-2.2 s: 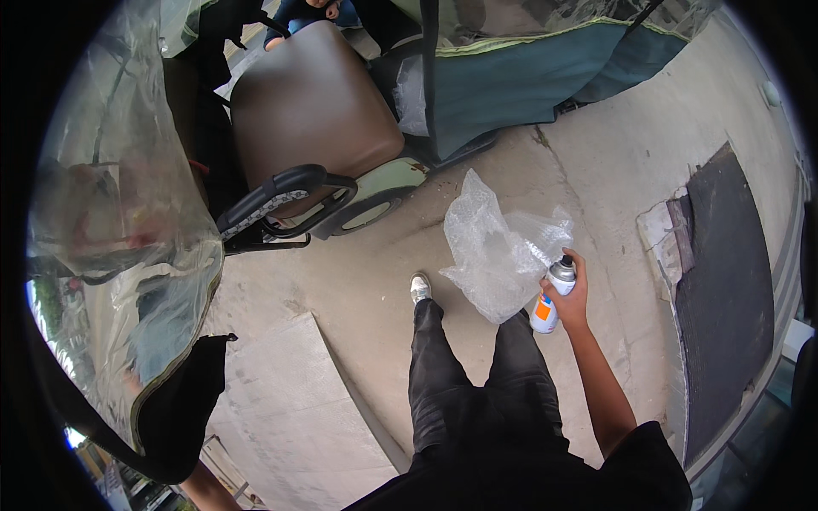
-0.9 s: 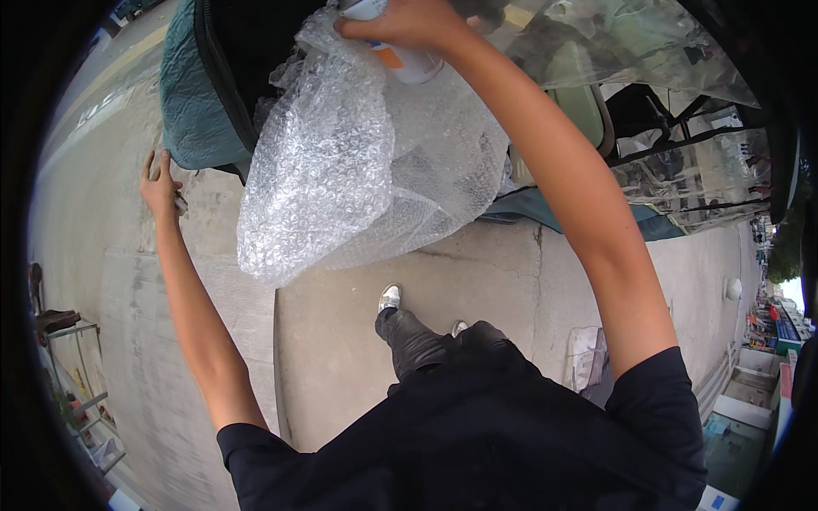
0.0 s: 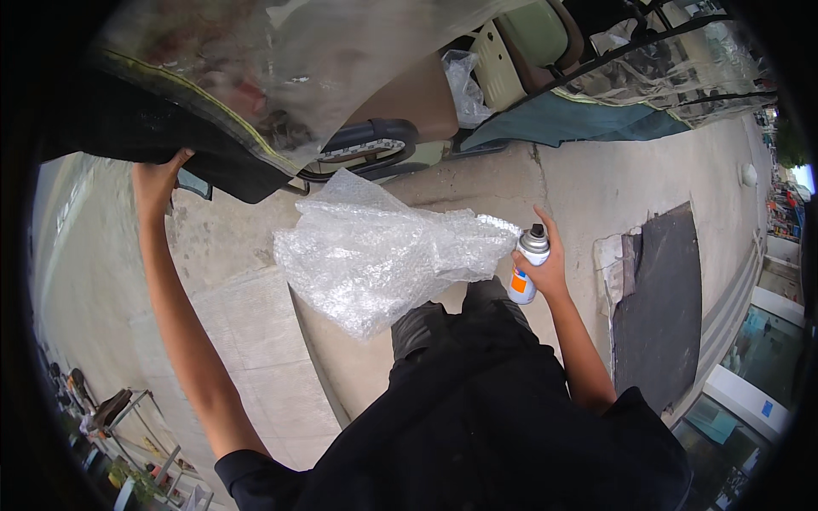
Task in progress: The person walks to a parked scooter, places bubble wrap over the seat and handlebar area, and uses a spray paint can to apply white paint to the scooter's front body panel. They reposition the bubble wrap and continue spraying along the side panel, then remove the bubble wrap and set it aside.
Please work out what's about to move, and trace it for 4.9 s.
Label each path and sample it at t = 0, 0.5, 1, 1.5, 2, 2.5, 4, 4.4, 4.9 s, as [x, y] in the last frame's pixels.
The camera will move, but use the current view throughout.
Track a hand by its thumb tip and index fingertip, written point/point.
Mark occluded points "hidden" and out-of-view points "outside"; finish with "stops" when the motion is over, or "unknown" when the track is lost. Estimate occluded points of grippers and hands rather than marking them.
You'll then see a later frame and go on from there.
white spray paint can: [528, 264] [540, 283] [548, 284] [540, 286] [541, 286] [540, 281] [505, 223] [480, 223] [488, 228]
large bubble wrap sheet: [383, 253] [517, 237] [509, 237] [496, 244] [502, 240] [505, 237] [477, 219] stops
teal quilted canopy door flap with clear window: [192, 109] [174, 119] [154, 109] [137, 90] [140, 103] [134, 114] [169, 308] [224, 286] [240, 275]
bunch of keys with fob: hidden hidden hidden [136, 191] [141, 194] [151, 212] [226, 299] [278, 268] [298, 256]
left hand: [189, 147]/[175, 147] [153, 156]/[148, 151] [96, 147]/[95, 133] [128, 150]/[131, 143] [122, 162]/[133, 151] [154, 173]/[153, 163] [200, 290]/[197, 273] [271, 261]/[249, 233] [318, 226]/[274, 216]
right hand: [513, 254]/[532, 206] [528, 272]/[550, 237] [540, 274]/[566, 245] [529, 281]/[551, 251] [531, 279]/[553, 250] [529, 275]/[551, 248] [499, 220]/[505, 203] [465, 226]/[453, 209] [477, 231]/[464, 219]

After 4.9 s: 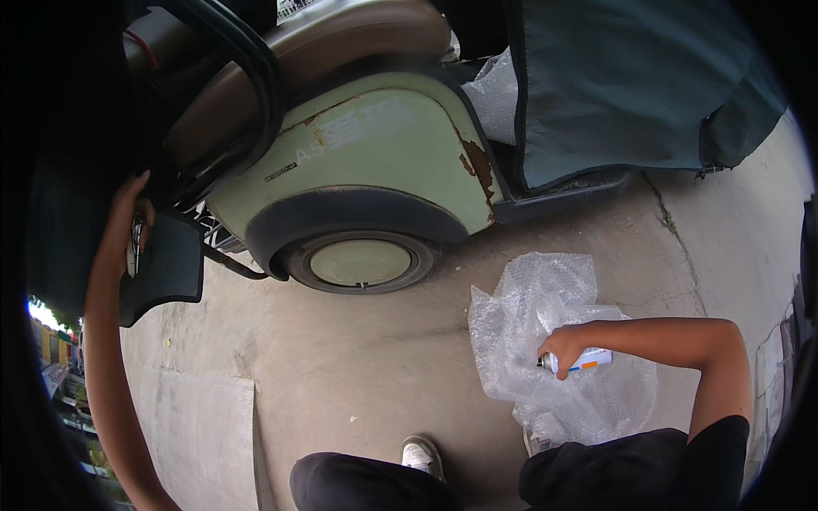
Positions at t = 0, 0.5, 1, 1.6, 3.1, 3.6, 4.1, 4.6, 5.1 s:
white spray paint can: [578, 359] [678, 322] [680, 372] [687, 375] stops
large bubble wrap sheet: [552, 342] [556, 347] [556, 347] [555, 338] [389, 98] [352, 136] [370, 105] [357, 122] [303, 117]
teal quilted canopy door flap with clear window: [109, 249] [136, 277] [184, 261] [256, 163] [102, 167] [270, 157] stops
bunch of keys with fob: [135, 243] [166, 270] [283, 293] hidden [131, 174] [238, 143] hidden hidden hidden
left hand: [141, 171]/[139, 175] [169, 194]/[152, 186] [318, 213]/[311, 200] [404, 252]/[405, 202] [98, 97]/[127, 92] [259, 82]/[260, 96] [289, 65]/[284, 57] [219, 107]/[210, 106] [192, 158]/[182, 150]
right hand: [562, 379]/[539, 364] [672, 313]/[704, 292] [682, 362]/[708, 357] [616, 334]/[620, 325] [385, 6]/outside [270, 41]/[267, 23] [371, 181]/[357, 147] [426, 99]/[417, 82] [318, 138]/[310, 77]

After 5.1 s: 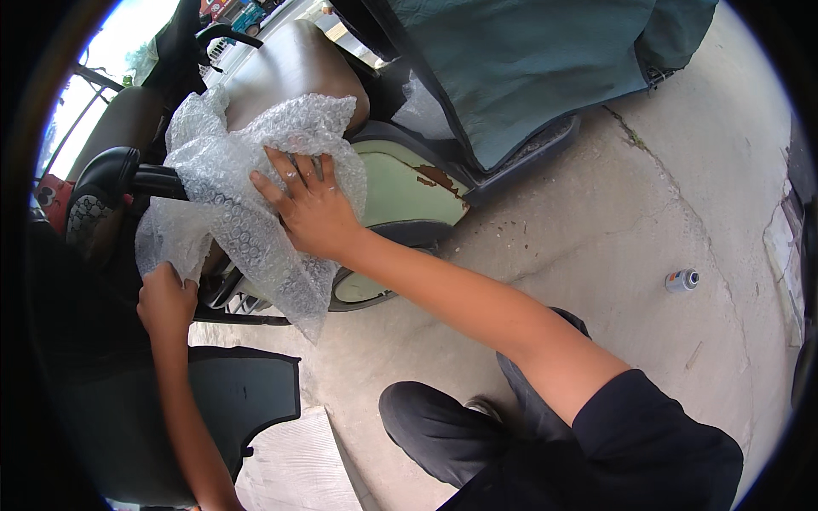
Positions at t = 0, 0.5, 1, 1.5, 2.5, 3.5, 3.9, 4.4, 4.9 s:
large bubble wrap sheet: [256, 192] [275, 185] [271, 186] [278, 199] hidden [273, 95] stops
smaller crumpled bubble wrap: [422, 110] [422, 110] [422, 110] [422, 110] [431, 129] [411, 132] [421, 148] [395, 136] [407, 116]
bunch of keys with fob: hidden hidden hidden hidden hidden [368, 90] [437, 167] [510, 262] [553, 327]
left hand: [184, 282]/[171, 281] [275, 220]/[279, 138] [258, 205]/[281, 135] [268, 213]/[284, 148] [383, 102]/[402, 72] [381, 165]/[382, 124] [433, 150]/[417, 132] [533, 352]/[527, 351] [485, 178]/[509, 163]
right hand: [282, 214]/[249, 176] [379, 249]/[352, 221] [668, 280]/[698, 301] [572, 244]/[572, 237] [438, 102]/[416, 90] [442, 159]/[437, 146] [440, 174]/[448, 179] [439, 181]/[431, 148] [464, 175]/[460, 154]

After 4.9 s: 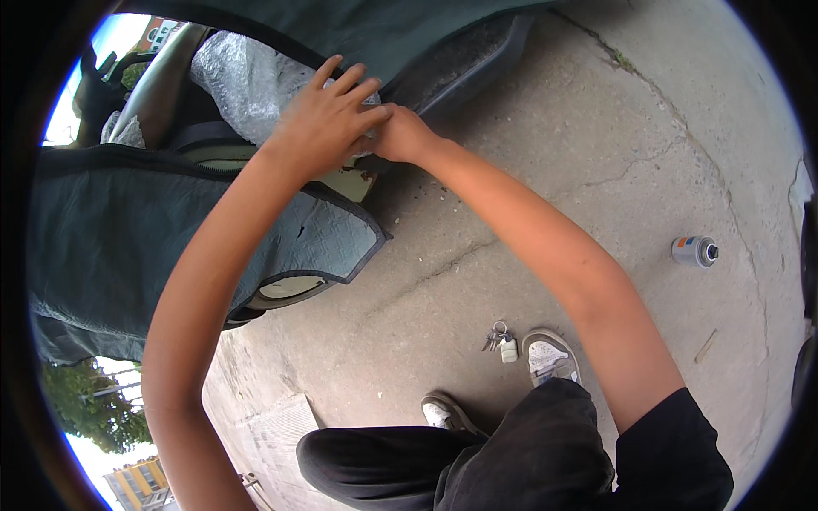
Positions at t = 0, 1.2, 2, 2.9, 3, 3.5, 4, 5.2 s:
white spray paint can: [694, 252] [536, 234] [433, 291] [362, 272] [379, 261] [365, 233] [354, 235] [351, 233]
smaller crumpled bubble wrap: [262, 89] [296, 115] [304, 115] [301, 119] [300, 118] [306, 117] [317, 131] [319, 124]
left hand: [371, 139]/[398, 110] [297, 151]/[338, 149] [283, 145]/[317, 145] [256, 183]/[326, 150] [256, 183]/[326, 150] [262, 180]/[329, 143] [258, 177]/[332, 146] [262, 170]/[332, 129]
right hand: [358, 138]/[353, 112] [562, 192]/[558, 180] [424, 238]/[397, 234] [362, 224]/[358, 214] [395, 208]/[381, 206] [331, 221]/[347, 169] [326, 225]/[336, 186] [324, 225]/[335, 182]

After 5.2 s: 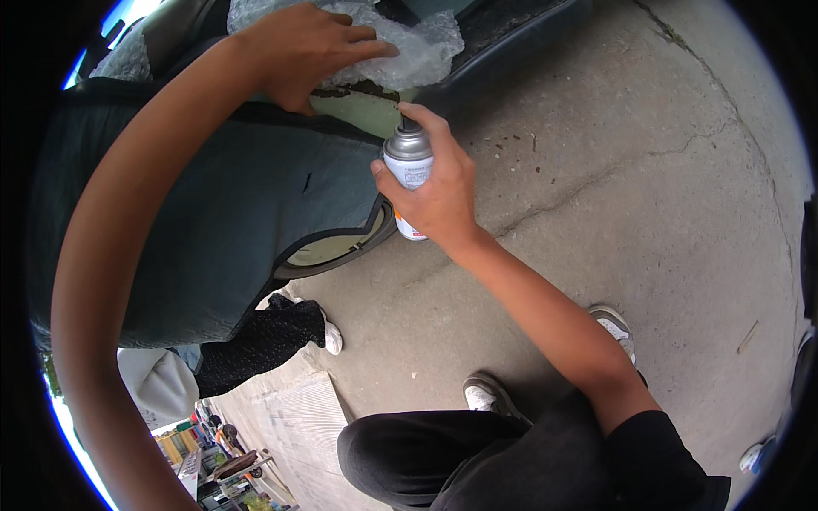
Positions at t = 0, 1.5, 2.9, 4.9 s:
white spray paint can: [412, 176] [388, 158] [459, 179] [457, 184]
smaller crumpled bubble wrap: [377, 41] [357, 34] [353, 25] [356, 23]
left hand: [294, 103]/[389, 53] [269, 89]/[357, 51] [258, 85]/[346, 48] [258, 88]/[343, 41]
right hand: [378, 164]/[400, 107] [366, 140]/[388, 91] [433, 157]/[454, 119] [437, 167]/[455, 132]

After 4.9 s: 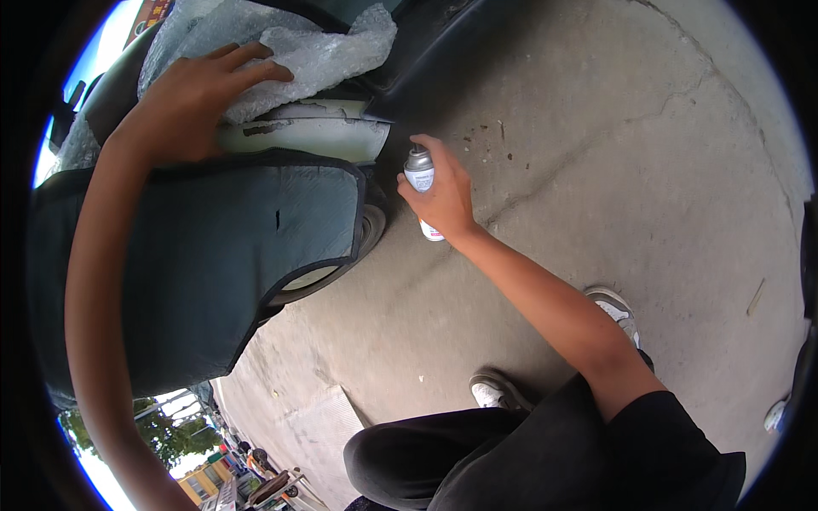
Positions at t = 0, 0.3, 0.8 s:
white spray paint can: [424, 189] [422, 186] [404, 184]
right hand: [402, 175]/[413, 138] [395, 170]/[405, 131] [381, 172]/[387, 129]

